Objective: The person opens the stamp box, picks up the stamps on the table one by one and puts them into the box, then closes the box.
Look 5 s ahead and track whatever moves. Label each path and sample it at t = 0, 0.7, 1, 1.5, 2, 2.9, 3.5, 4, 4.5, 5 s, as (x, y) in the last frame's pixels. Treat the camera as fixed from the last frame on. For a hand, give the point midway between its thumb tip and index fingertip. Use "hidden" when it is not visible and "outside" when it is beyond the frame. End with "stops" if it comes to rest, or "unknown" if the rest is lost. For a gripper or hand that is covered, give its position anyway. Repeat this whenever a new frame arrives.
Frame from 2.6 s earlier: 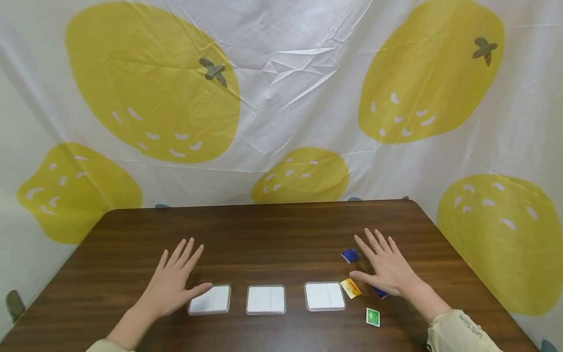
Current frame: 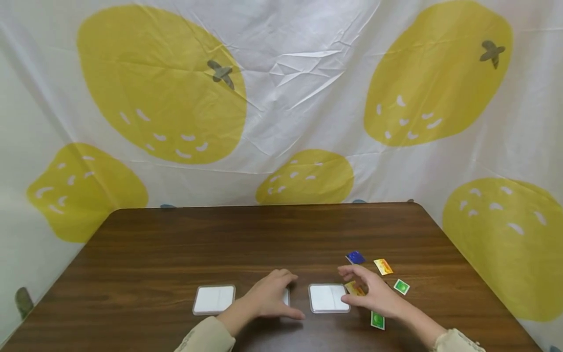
clear plastic box lid: (329, 297) (329, 297) (329, 297) (327, 298) (325, 299) (327, 294) (327, 270) (319, 264) stops
left hand: (303, 289) (312, 293) stops
right hand: (340, 276) (340, 287) (339, 290) (339, 293) (338, 293) (340, 289) (339, 268) (332, 259) stops

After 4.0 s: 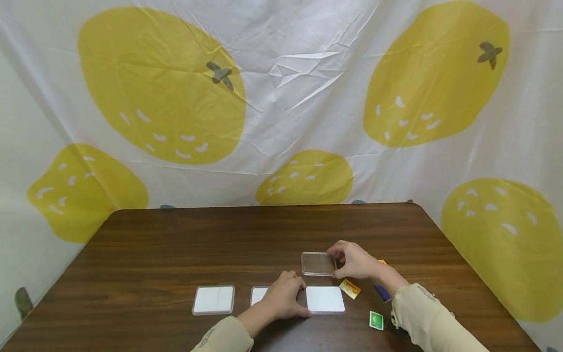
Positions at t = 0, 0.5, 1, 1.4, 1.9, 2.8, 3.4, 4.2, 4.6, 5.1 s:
left hand: (310, 295) (310, 295) (310, 295) (312, 297) (301, 292) (265, 299) stops
right hand: (331, 259) (330, 255) (329, 256) (330, 253) (324, 251) (302, 287) (291, 292) (290, 297) stops

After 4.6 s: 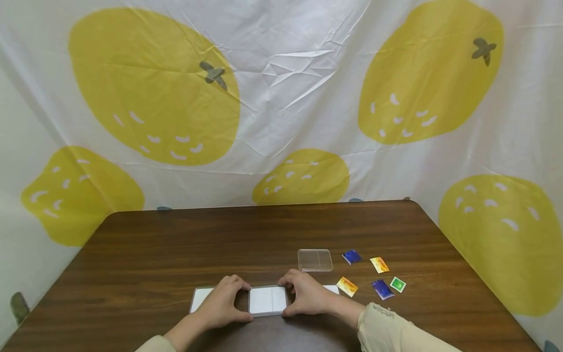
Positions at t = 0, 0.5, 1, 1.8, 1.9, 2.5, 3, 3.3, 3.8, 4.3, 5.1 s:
clear plastic box lid: (267, 299) (268, 299) (268, 300) (272, 282) (272, 275) (270, 260) stops
right hand: (283, 293) (283, 293) (283, 294) (289, 276) (288, 271) (283, 256) (281, 257) (281, 257) (281, 257) (279, 257) (276, 272)

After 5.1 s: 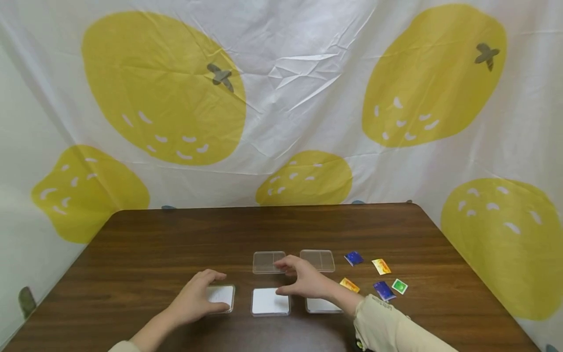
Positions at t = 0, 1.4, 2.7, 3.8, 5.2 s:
clear plastic box lid: (216, 298) (216, 298) (218, 301) (218, 301) (221, 277)
left hand: (236, 285) (212, 297) stops
right hand: (279, 272) (254, 284) (237, 293) (236, 294) (239, 271)

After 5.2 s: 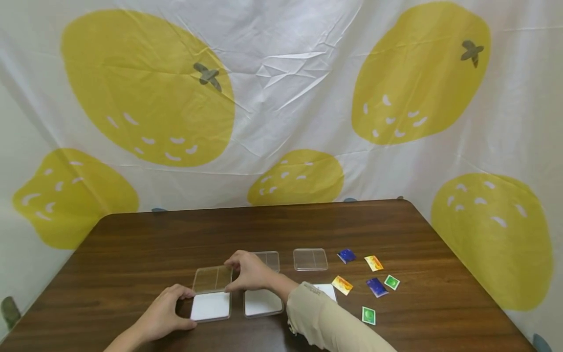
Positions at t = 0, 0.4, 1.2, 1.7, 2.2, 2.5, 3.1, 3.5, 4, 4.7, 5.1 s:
left hand: (205, 303) (206, 303) (205, 303) (205, 303) (205, 303) (210, 297) (239, 288) (269, 289) (291, 283) (302, 290) (304, 291)
right hand: (232, 272) (231, 266) (232, 263) (232, 261) (240, 260) (257, 262) (289, 275) (313, 271) (331, 265) (338, 271) (338, 272)

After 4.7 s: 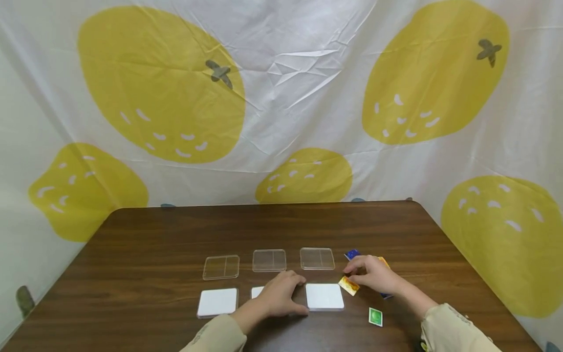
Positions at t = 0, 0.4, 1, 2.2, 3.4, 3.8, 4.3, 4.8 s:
yellow-orange stamp: (349, 286) (349, 286) (350, 286) (348, 286) (353, 284) (353, 283) (345, 287) (335, 293)

